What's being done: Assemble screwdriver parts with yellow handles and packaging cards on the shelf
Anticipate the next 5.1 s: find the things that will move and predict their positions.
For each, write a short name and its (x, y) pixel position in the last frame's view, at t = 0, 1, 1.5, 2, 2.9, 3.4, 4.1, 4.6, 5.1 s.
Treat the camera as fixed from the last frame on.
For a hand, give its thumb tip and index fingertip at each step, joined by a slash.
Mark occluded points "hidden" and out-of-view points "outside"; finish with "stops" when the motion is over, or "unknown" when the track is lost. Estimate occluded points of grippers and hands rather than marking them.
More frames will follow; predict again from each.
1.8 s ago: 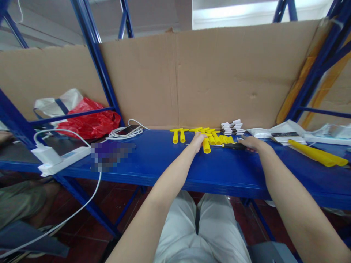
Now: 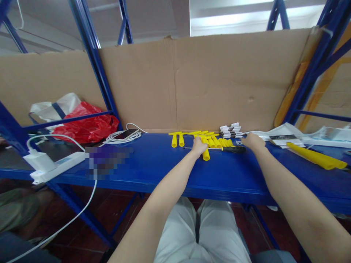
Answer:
yellow T-shaped scraper: (205, 152) (207, 154) (207, 154) (207, 153) (201, 141) (189, 137) (212, 142) (216, 145) (215, 147)
black and white packaging card: hidden hidden (231, 129) (235, 127) (229, 118) (211, 130) (206, 133) (209, 129) (210, 128)
left hand: (206, 145)/(208, 140) (207, 146)/(205, 139) (207, 146)/(205, 139) (207, 146)/(205, 138) (203, 136)/(198, 130) (187, 132)/(186, 127) (202, 131)/(198, 128) (198, 123)/(203, 127) (206, 126)/(206, 126)
right hand: (243, 139)/(246, 138) (229, 126)/(234, 124) (236, 129)/(244, 126) (236, 130)/(243, 128) (231, 126)/(236, 126) (217, 132)/(219, 133) (212, 134)/(218, 135) (214, 131)/(221, 132) (216, 129)/(222, 132)

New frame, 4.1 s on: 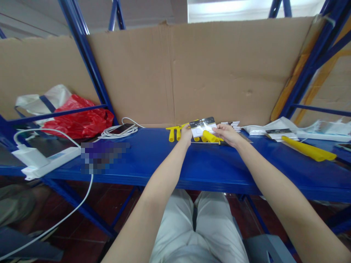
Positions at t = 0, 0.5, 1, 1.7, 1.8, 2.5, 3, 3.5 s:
yellow T-shaped scraper: (209, 137) (213, 140) (212, 141) (215, 142) (215, 142) (213, 145) (212, 145) (216, 147)
black and white packaging card: (203, 127) (206, 123) (207, 122) (213, 121) (213, 122) (209, 125) (206, 126) (203, 125)
left hand: (199, 125)/(196, 123) (195, 118)/(200, 122) (203, 120)/(204, 121) (206, 129)/(202, 126) (210, 131)/(209, 132) (210, 131)/(210, 125) (206, 130)/(206, 124) (209, 130)/(206, 124)
right hand: (209, 128)/(215, 129) (211, 125)/(218, 127) (213, 123)/(219, 126) (219, 123)/(225, 124) (219, 124)/(225, 124) (216, 129)/(220, 126) (215, 128)/(218, 124) (207, 138)/(206, 132)

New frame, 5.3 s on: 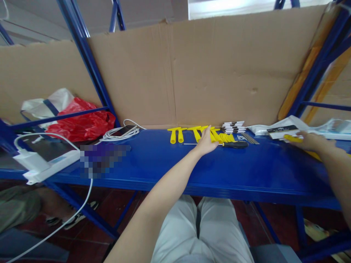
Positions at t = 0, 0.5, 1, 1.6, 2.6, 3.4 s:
yellow T-shaped scraper handle: (173, 136) (173, 136) (173, 136) (173, 136) (173, 134) (191, 113)
left hand: (218, 142)/(212, 124) (219, 143)/(214, 126) (219, 144)/(217, 129) (215, 140)/(219, 137) (177, 137)/(174, 130) (194, 116)/(194, 115)

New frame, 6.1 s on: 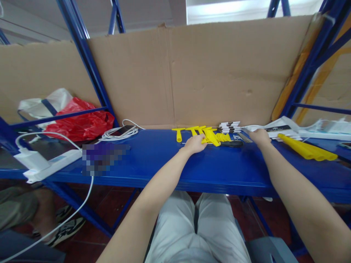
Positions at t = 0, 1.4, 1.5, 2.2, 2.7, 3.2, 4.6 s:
thin metal blade: hidden (212, 132) (212, 132) (213, 131) (215, 136) (216, 136) (219, 136)

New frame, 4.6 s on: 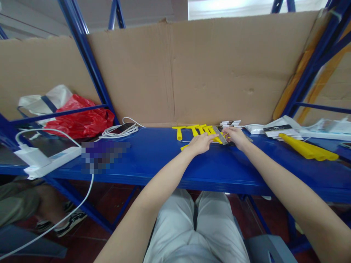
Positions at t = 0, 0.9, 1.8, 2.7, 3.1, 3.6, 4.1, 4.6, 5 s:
small yellow clamp plate: hidden (229, 135) (233, 131) (226, 134) (224, 133) (225, 130) (223, 128) (221, 129) (216, 133)
left hand: (212, 141)/(217, 134) (207, 140)/(212, 133) (208, 140)/(213, 133) (208, 140)/(213, 133) (208, 140)/(213, 134) (208, 140)/(213, 134) (207, 140)/(212, 133) (208, 140)/(212, 131) (208, 141)/(208, 128)
right hand: (221, 129)/(223, 132) (228, 138)/(230, 136) (237, 124)/(237, 126) (225, 133)/(220, 129) (225, 133)/(220, 129) (225, 129)/(224, 126) (222, 127)/(221, 125) (220, 127)/(220, 126) (213, 129)/(218, 130)

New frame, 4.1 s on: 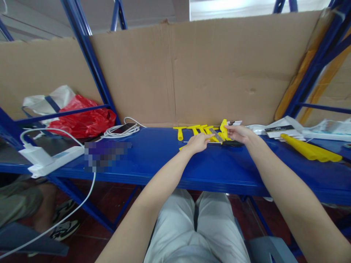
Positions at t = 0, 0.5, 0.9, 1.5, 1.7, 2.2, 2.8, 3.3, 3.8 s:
small yellow clamp plate: (224, 128) (222, 129) (217, 133) (216, 135) (216, 135) (215, 135) (214, 135) stops
left hand: (208, 140)/(213, 134) (209, 140)/(213, 132) (209, 141)/(209, 128) (209, 141)/(210, 128) (209, 141)/(210, 128) (209, 140)/(210, 128) (209, 141)/(209, 128) (208, 139)/(212, 133) (206, 137)/(210, 130)
right hand: (223, 128)/(223, 126) (221, 127)/(221, 127) (214, 130)/(219, 130) (212, 132)/(217, 133) (211, 132)/(217, 133) (210, 131)/(218, 133) (214, 131)/(217, 133) (214, 130)/(216, 130) (212, 131)/(213, 133)

